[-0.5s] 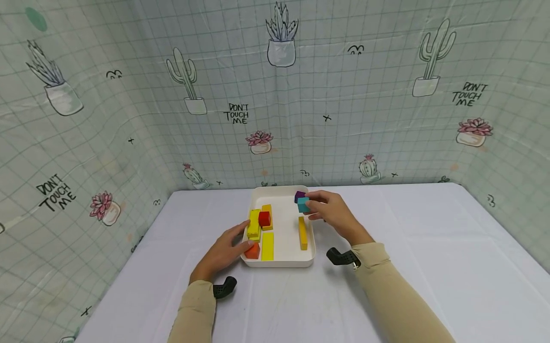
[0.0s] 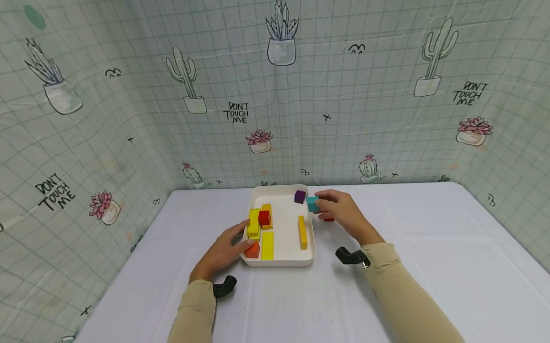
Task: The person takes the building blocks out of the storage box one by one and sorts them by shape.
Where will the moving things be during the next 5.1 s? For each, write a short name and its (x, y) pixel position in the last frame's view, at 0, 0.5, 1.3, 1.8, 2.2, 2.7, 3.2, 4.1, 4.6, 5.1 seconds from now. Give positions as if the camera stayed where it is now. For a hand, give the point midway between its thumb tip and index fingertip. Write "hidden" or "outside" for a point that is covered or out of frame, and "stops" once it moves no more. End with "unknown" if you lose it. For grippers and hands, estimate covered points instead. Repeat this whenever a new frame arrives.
teal cube block: (313, 204) (324, 206) (339, 206) (341, 213) stops
right hand: (317, 197) (328, 199) (343, 199) (345, 206) (345, 207) (345, 208) (343, 209) (339, 194) (319, 188) (309, 186)

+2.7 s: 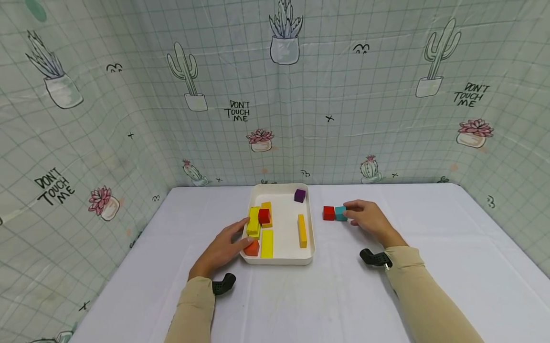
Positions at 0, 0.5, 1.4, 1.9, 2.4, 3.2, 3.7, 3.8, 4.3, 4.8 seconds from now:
right hand: (345, 208) (343, 209) (339, 194) (319, 187) (309, 185) (298, 189) (294, 192) (294, 192) (295, 196) (294, 198)

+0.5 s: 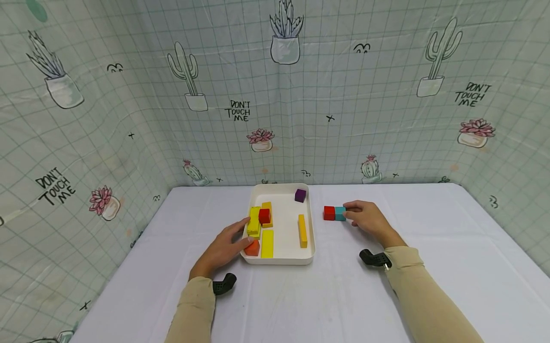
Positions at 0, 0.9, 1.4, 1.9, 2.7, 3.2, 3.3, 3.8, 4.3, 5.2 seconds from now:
purple cube block: (300, 195) (300, 195) (300, 195) (300, 195) (300, 197) (296, 200) (296, 200) (295, 201) (294, 202) (291, 203)
right hand: (344, 209) (339, 194) (319, 187) (310, 185) (299, 189) (294, 192) (295, 192) (295, 195) (294, 198) (292, 201)

